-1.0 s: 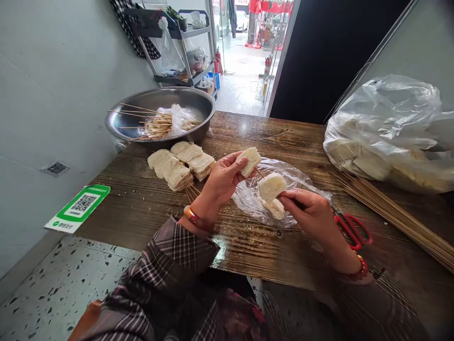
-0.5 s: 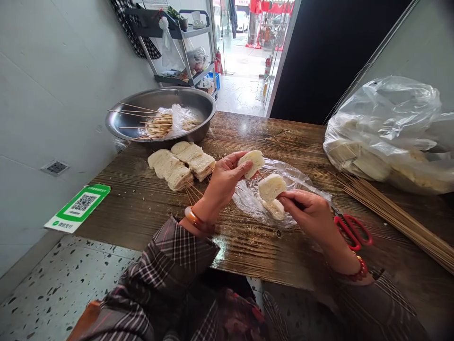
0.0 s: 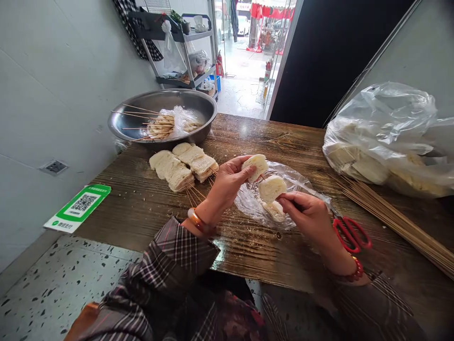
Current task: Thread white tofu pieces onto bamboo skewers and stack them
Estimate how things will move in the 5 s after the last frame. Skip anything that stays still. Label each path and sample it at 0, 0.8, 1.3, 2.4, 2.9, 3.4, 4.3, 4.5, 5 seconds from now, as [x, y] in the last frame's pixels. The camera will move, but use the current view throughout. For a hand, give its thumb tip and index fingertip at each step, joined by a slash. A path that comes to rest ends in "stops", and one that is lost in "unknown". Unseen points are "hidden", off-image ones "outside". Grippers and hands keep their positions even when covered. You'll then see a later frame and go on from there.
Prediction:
bamboo skewer with white tofu slices: [272, 189] [271, 187] [272, 187] [270, 187] [268, 183] [276, 175] [292, 163] [293, 163] [273, 182]
white tofu slice: [255, 168] [260, 171] [262, 171] [260, 173] [258, 170] [268, 165] [287, 150] [289, 151] [265, 175]
white tofu slice: [275, 210] [275, 210] [275, 210] [275, 210] [275, 210] [275, 210] [277, 198] [270, 179] [250, 163]
left hand: [260, 168]/[259, 159] [258, 164]/[259, 157] [259, 167]/[267, 160] [261, 168]/[267, 163] [256, 165]/[262, 163] [256, 163]/[260, 158] [278, 205]/[282, 197] [273, 183]/[273, 174] [248, 159]/[250, 154]
right hand: [280, 201]/[276, 201] [280, 199]/[277, 204] [281, 199]/[280, 207] [278, 199]/[279, 207] [278, 196]/[273, 197] [285, 191]/[281, 192] [300, 182]/[294, 182] [302, 183]/[296, 182] [289, 196]/[284, 198]

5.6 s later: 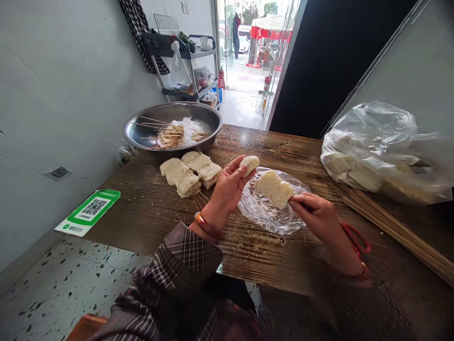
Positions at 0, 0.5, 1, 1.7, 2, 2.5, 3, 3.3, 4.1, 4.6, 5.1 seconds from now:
bamboo skewer with white tofu slices: [275, 189] [275, 189] [274, 187] [270, 185] [271, 186] [272, 187] [270, 184] [271, 185] [237, 174] [198, 165] [195, 163]
white tofu slice: [268, 184] [268, 183] [269, 182] [269, 181] [270, 182] [271, 184] [265, 180] [266, 182] [237, 170] [196, 162] hidden
white tofu slice: [249, 165] [252, 165] [256, 168] [254, 170] [256, 171] [259, 173] [255, 171] [257, 172] [225, 163] [186, 157] hidden
left hand: [250, 166]/[246, 159] [253, 168]/[249, 160] [259, 172]/[254, 163] [257, 170]/[257, 163] [258, 171]/[259, 164] [262, 174]/[263, 166] [256, 169]/[256, 164] [261, 172]/[260, 167] [197, 162]/[195, 154] [161, 176]/[161, 169] [214, 180]/[217, 166]
right hand: [290, 203]/[286, 204] [289, 203]/[285, 204] [287, 201]/[284, 203] [287, 201]/[285, 203] [286, 202]/[284, 204] [285, 203]/[285, 207] [286, 201]/[281, 201] [285, 201]/[280, 203] [256, 193]/[254, 191] [212, 180]/[205, 182] [295, 184]/[299, 167]

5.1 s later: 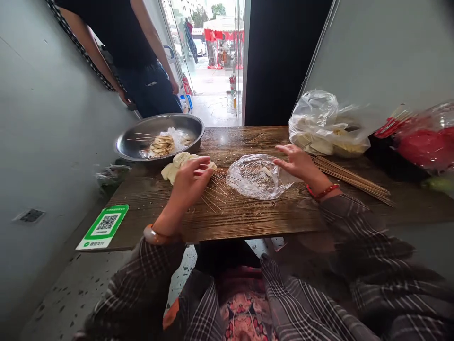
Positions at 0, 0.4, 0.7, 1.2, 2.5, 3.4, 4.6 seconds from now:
small clear plastic bag: [259, 176] [260, 175] [271, 165] [280, 167] [204, 298] [183, 306] [173, 312]
left hand: [214, 168]/[212, 159] [241, 174]/[237, 165] [242, 156]/[241, 159] [253, 148]/[250, 148] [211, 259]/[213, 271] [190, 267]/[199, 276] [181, 262]/[176, 282]
right hand: [274, 161]/[274, 148] [279, 164]/[277, 158] [293, 149]/[290, 144] [295, 150]/[294, 158] [246, 181]/[238, 182] [220, 196]/[216, 194] [240, 202]/[228, 192]

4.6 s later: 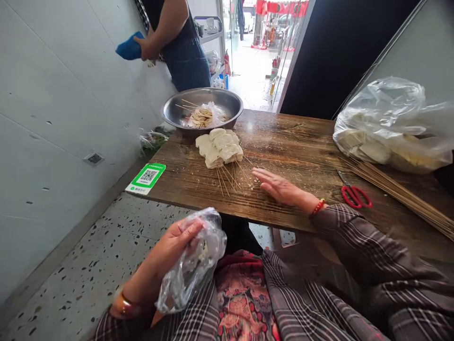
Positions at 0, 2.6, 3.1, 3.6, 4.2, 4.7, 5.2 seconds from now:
small clear plastic bag: [193, 260] hidden [186, 199] [171, 197] [175, 201] [170, 197] [167, 193]
pink plastic waste basket: hidden hidden [188, 193] [171, 196] stops

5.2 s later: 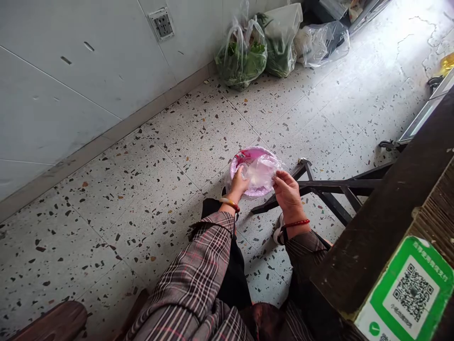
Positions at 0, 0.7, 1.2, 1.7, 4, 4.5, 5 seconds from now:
small clear plastic bag: [260, 172] [269, 172] [271, 172] [270, 173] hidden hidden hidden
right hand: [274, 178]/[277, 173] [286, 178]/[289, 173] [292, 182]/[293, 180] [294, 185]/[293, 182] unknown

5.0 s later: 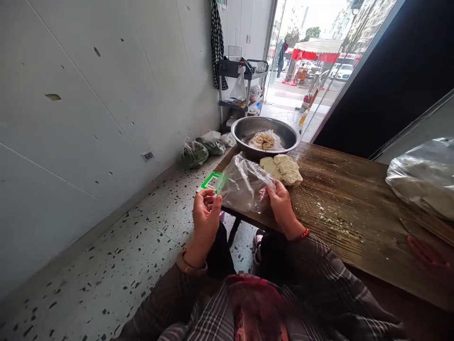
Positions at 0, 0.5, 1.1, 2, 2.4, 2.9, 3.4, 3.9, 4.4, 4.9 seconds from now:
bamboo skewer with white tofu slices: [287, 168] [287, 168] [287, 168] [289, 169] [301, 164] [249, 193] [232, 189] [233, 190] [232, 191] [250, 205]
small clear plastic bag: [243, 186] [233, 181] [243, 189] [248, 187] [246, 189] [242, 189] [237, 186] [241, 186] [236, 185] [231, 188]
left hand: [223, 198]/[217, 193] [214, 191]/[210, 195] [217, 206]/[211, 208] [224, 192]/[220, 194] [222, 188]/[223, 196] [217, 189]/[217, 194] [220, 191]/[220, 195] [214, 186]/[212, 190] [215, 187]/[213, 190] [204, 171]/[202, 176]

